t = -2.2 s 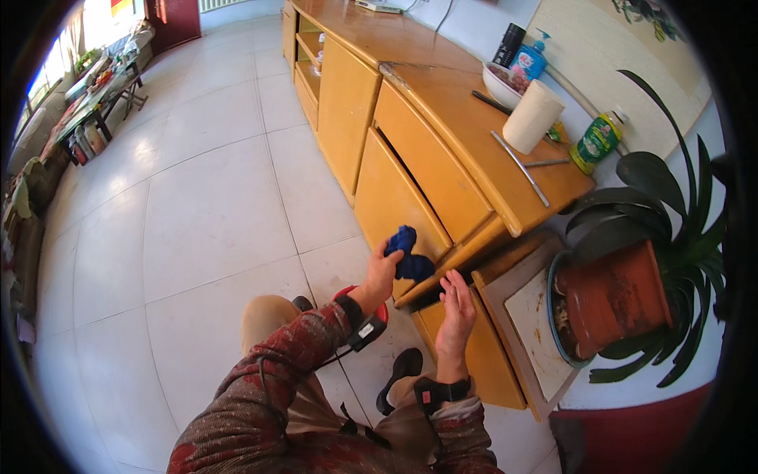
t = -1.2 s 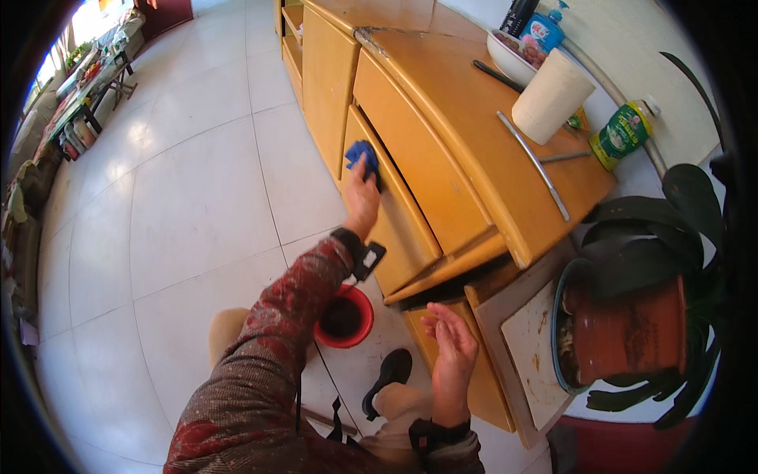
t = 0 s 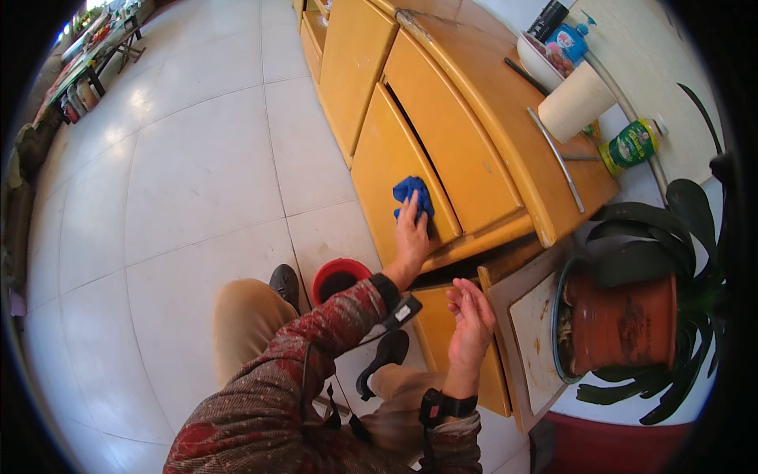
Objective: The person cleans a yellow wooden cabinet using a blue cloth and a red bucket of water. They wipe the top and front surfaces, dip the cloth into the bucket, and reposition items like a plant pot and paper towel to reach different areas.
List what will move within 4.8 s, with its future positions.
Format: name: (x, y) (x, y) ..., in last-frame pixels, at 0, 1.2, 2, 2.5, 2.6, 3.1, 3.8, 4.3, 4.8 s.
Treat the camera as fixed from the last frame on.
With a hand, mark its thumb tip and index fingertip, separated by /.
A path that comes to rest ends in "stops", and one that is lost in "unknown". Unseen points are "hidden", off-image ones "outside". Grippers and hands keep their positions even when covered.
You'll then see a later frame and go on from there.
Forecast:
blue cloth: (413, 196) (373, 158) (399, 224) (386, 194) (375, 168) (363, 173) (392, 234) (393, 249) (372, 170)
left hand: (423, 214)/(414, 190) (382, 169)/(375, 155) (412, 242)/(403, 223) (395, 203)/(385, 188) (384, 177)/(376, 163) (371, 179)/(364, 169) (401, 238)/(391, 225) (401, 255)/(393, 244) (381, 174)/(377, 165)
right hand: (469, 293)/(464, 282) (443, 287)/(435, 277) (458, 288)/(448, 278) (459, 291)/(451, 281) (458, 291)/(450, 281) (457, 293)/(449, 283) (457, 296)/(447, 286) stops

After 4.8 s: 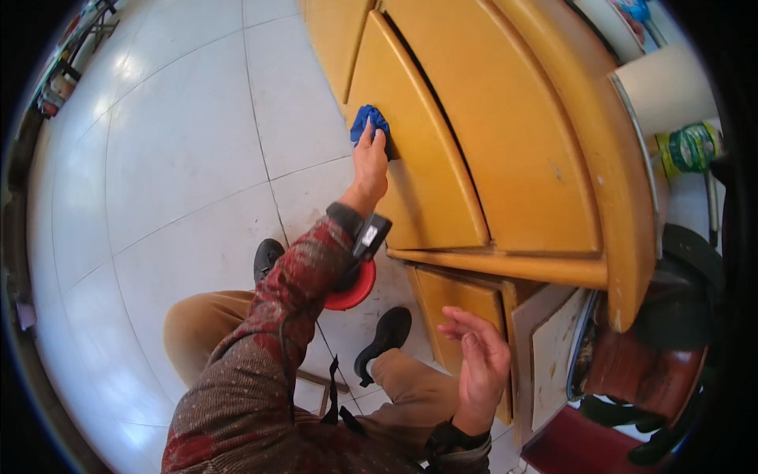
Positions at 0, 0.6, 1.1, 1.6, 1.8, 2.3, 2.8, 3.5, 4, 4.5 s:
blue cloth: (370, 123) (446, 234) (421, 267) (392, 279) (393, 273) (335, 273) hidden hidden hidden hidden
red bucket: (353, 284) (353, 284) (353, 284) (353, 284) (353, 284) (337, 272) (347, 267) (325, 176) stops
left hand: (380, 131)/(375, 118) (449, 268)/(448, 239) (394, 260)/(419, 240) (349, 258)/(366, 259) (322, 227)/(328, 210) (230, 143)/(246, 137) (256, 196)/(266, 177) (221, 202)/(236, 179) (197, 174)/(213, 157) (262, 185)/(267, 171)
right hand: (468, 332)/(458, 312) (474, 335)/(464, 318) (467, 306)/(470, 278) (429, 285)/(421, 275) (407, 270)/(405, 265) (360, 278)/(370, 263) (361, 287)/(359, 289) (338, 204)/(339, 203) (335, 241)/(333, 246) (276, 391)/(278, 396)

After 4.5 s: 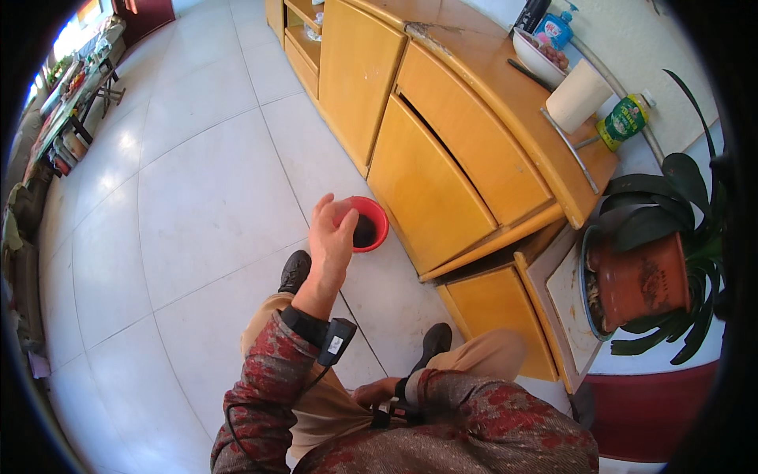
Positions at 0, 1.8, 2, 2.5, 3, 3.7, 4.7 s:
left hand: (350, 215)/(347, 208) (360, 152)/(363, 151) (366, 132)/(371, 124) (360, 138)/(357, 139) (363, 135)/(363, 131) (360, 187)/(354, 192) (365, 215)/(373, 222)
right hand: (347, 408)/(347, 416) (355, 300)/(357, 306) (343, 307)/(345, 309) (367, 249)/(372, 242) (357, 258)/(356, 257) (371, 219)/(368, 223) (374, 216)/(376, 212)

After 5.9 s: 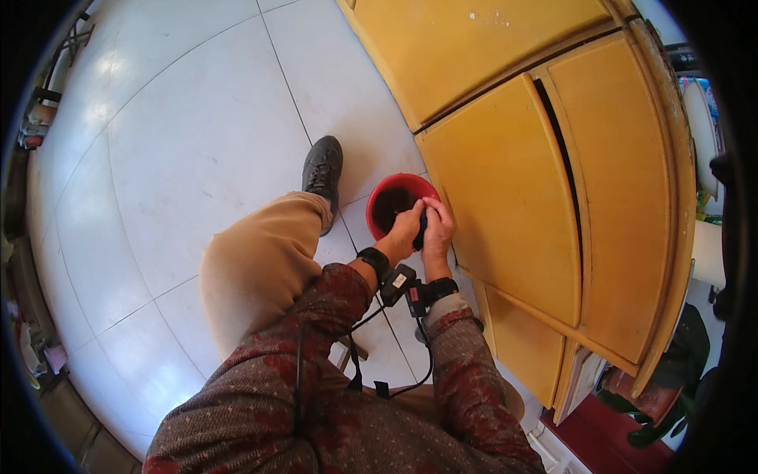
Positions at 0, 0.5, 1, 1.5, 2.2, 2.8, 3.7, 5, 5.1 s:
blue cloth: (420, 228) (423, 223) (422, 235) (476, 275) (532, 348) (578, 386) (565, 369) (567, 377) (560, 367)
left hand: (421, 199)/(430, 211) (420, 199)/(433, 219) (423, 208)/(430, 221) (473, 245)/(477, 244) (553, 253)/(563, 248) (525, 324)/(513, 284) (490, 366)/(509, 350) (484, 405)/(509, 362) (484, 389)/(499, 361)
right hand: (432, 206)/(429, 197) (418, 219)/(423, 214) (429, 219)/(426, 220) (507, 284)/(507, 275) (565, 378)/(579, 362) (635, 449)/(662, 434) (625, 389)/(645, 365) (590, 389)/(610, 368) (598, 374)/(616, 352)

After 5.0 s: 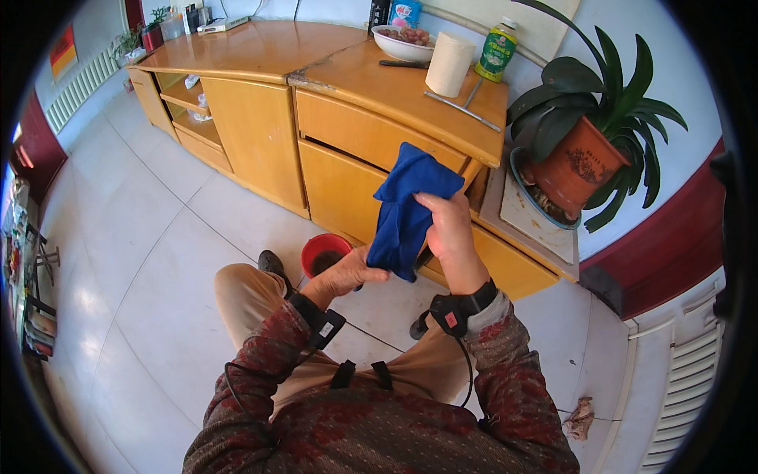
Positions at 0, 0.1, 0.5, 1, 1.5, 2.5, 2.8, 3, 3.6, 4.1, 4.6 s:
blue cloth: (410, 210) (410, 214) (402, 221) (368, 259) (383, 282) (377, 298) (435, 252) (491, 187) (475, 169) (474, 159) (482, 140)
left hand: (385, 270)/(399, 251) (389, 271)/(400, 259) (370, 250)/(393, 259) (359, 248)/(381, 249) (350, 260)/(375, 278) (352, 262)/(368, 271) (312, 237)/(319, 243) (306, 216)/(309, 217) (460, 132)/(458, 115) (464, 123)/(460, 115) (473, 129)/(467, 120)
right hand: (417, 194)/(418, 176) (420, 187)/(421, 170) (417, 194)/(418, 180) (401, 264)/(394, 236) (396, 265)/(392, 257) (377, 294)/(373, 286) (437, 250)/(441, 242) (486, 194)/(497, 187) (469, 172)/(478, 168) (469, 167)/(477, 160) (479, 145)/(486, 136)

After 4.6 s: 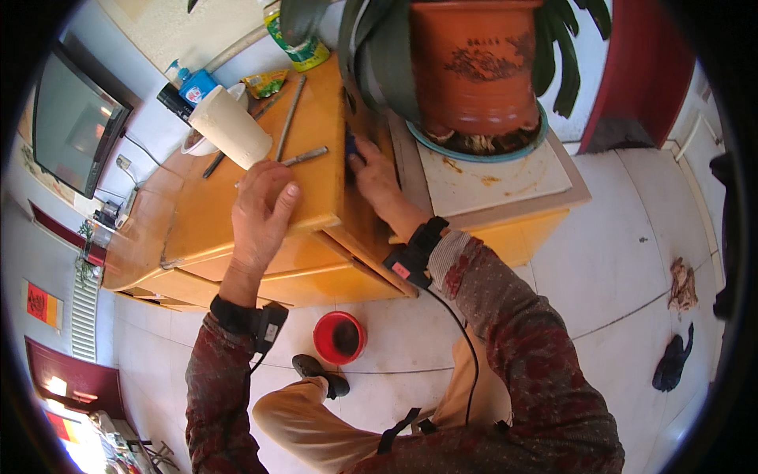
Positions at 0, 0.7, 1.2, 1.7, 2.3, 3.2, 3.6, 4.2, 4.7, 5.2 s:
blue cloth: (351, 147) hidden hidden hidden hidden (358, 189) (366, 187) (376, 230) (398, 295) (393, 257)
left hand: (294, 185)/(286, 177) (308, 218)/(299, 193) (314, 219)/(301, 196) (320, 222)/(298, 194) (320, 210)/(295, 184) (292, 179)/(288, 173) (293, 179)/(288, 173) (294, 178)/(287, 173) (290, 178)/(284, 173) (283, 179)/(281, 170)
right hand: (350, 157)/(353, 135) (359, 85)/(346, 84) (373, 95)/(365, 95) (370, 98)/(364, 97) (371, 113)/(371, 112) (358, 200)/(362, 181) (376, 185)/(378, 170) (379, 239)/(383, 227) (396, 288)/(401, 277) (392, 263)/(397, 253)

